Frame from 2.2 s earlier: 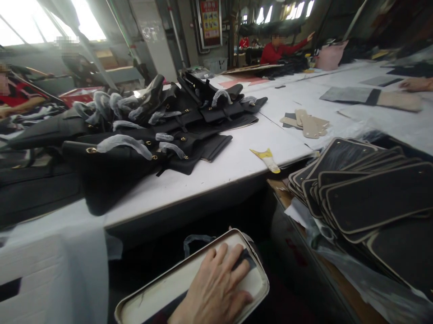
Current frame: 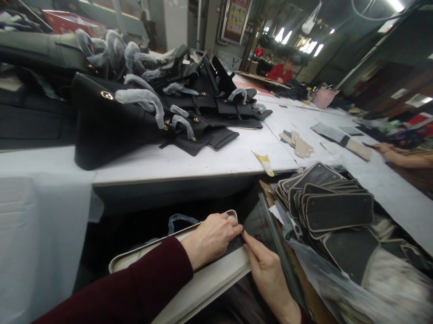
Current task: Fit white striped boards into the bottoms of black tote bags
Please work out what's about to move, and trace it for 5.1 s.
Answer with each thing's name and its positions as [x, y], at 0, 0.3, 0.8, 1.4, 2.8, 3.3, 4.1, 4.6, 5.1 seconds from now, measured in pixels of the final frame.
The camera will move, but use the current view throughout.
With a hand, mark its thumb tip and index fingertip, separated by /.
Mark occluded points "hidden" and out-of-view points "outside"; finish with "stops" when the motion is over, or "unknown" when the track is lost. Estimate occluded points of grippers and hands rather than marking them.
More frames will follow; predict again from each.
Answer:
black tote bag with white striped bottom board: [184, 270] [183, 268] [185, 267] [188, 266] [200, 252] [198, 252] [192, 269] [197, 257] [197, 268]
left hand: [234, 234]/[239, 236] [235, 238]/[237, 238] [230, 242]/[240, 241] [174, 237]/[184, 226] [196, 238]/[218, 214] [197, 243]/[218, 217] [200, 241]/[223, 216] [212, 236]/[223, 220] [174, 245]/[193, 226]
right hand: [248, 247]/[242, 232] [243, 247]/[240, 234] [238, 233]/[247, 230] [234, 239]/[244, 229] unknown

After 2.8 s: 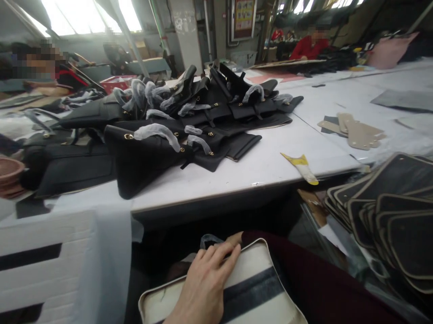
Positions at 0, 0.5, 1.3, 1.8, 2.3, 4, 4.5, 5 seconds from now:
black tote bag with white striped bottom board: [222, 302] [222, 298] [221, 310] [220, 305] [220, 323] outside outside [206, 322]
left hand: [217, 278]/[242, 247] [220, 283]/[243, 249] [223, 281]/[249, 247] [237, 276]/[249, 254] [191, 291]/[210, 267] unknown

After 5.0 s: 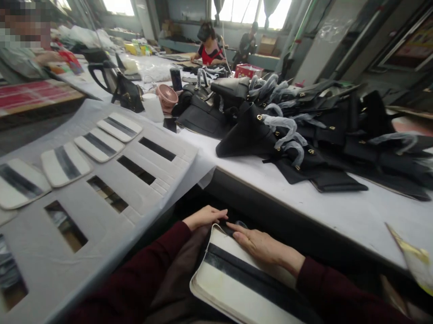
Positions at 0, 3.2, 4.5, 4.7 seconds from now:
black tote bag with white striped bottom board: [250, 279] [260, 289] [259, 286] [258, 285]
left hand: [233, 213]/[230, 222] outside [246, 320]/outside [237, 319]/outside

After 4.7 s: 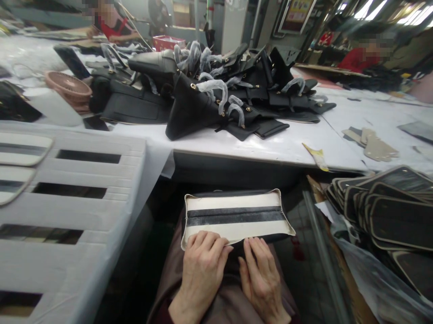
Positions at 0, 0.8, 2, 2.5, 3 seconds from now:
left hand: [227, 245]/[228, 249] [203, 247]/[205, 250] unknown
right hand: [244, 260]/[246, 242] [223, 265]/[220, 248] [201, 268]/[198, 250] [200, 263]/[198, 251] [202, 263]/[198, 249]

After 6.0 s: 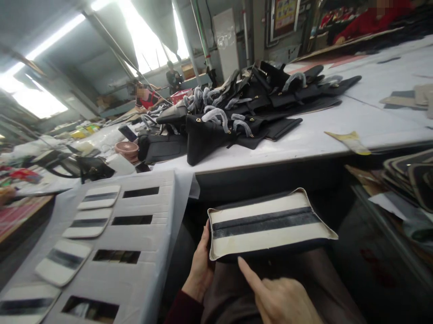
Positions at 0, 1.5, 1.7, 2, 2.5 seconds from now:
black tote bag with white striped bottom board: [265, 224] [273, 224] stops
left hand: [211, 226]/[218, 220] [211, 228]/[210, 232] stops

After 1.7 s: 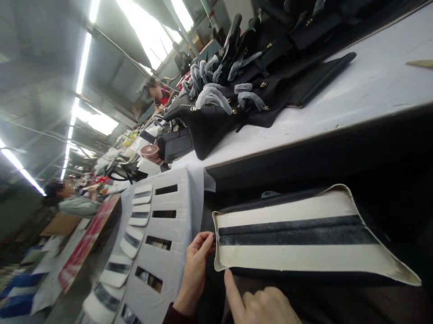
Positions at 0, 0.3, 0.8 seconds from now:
right hand: [242, 300]/[222, 274] [229, 276]/[217, 250] [227, 270]/[217, 245]

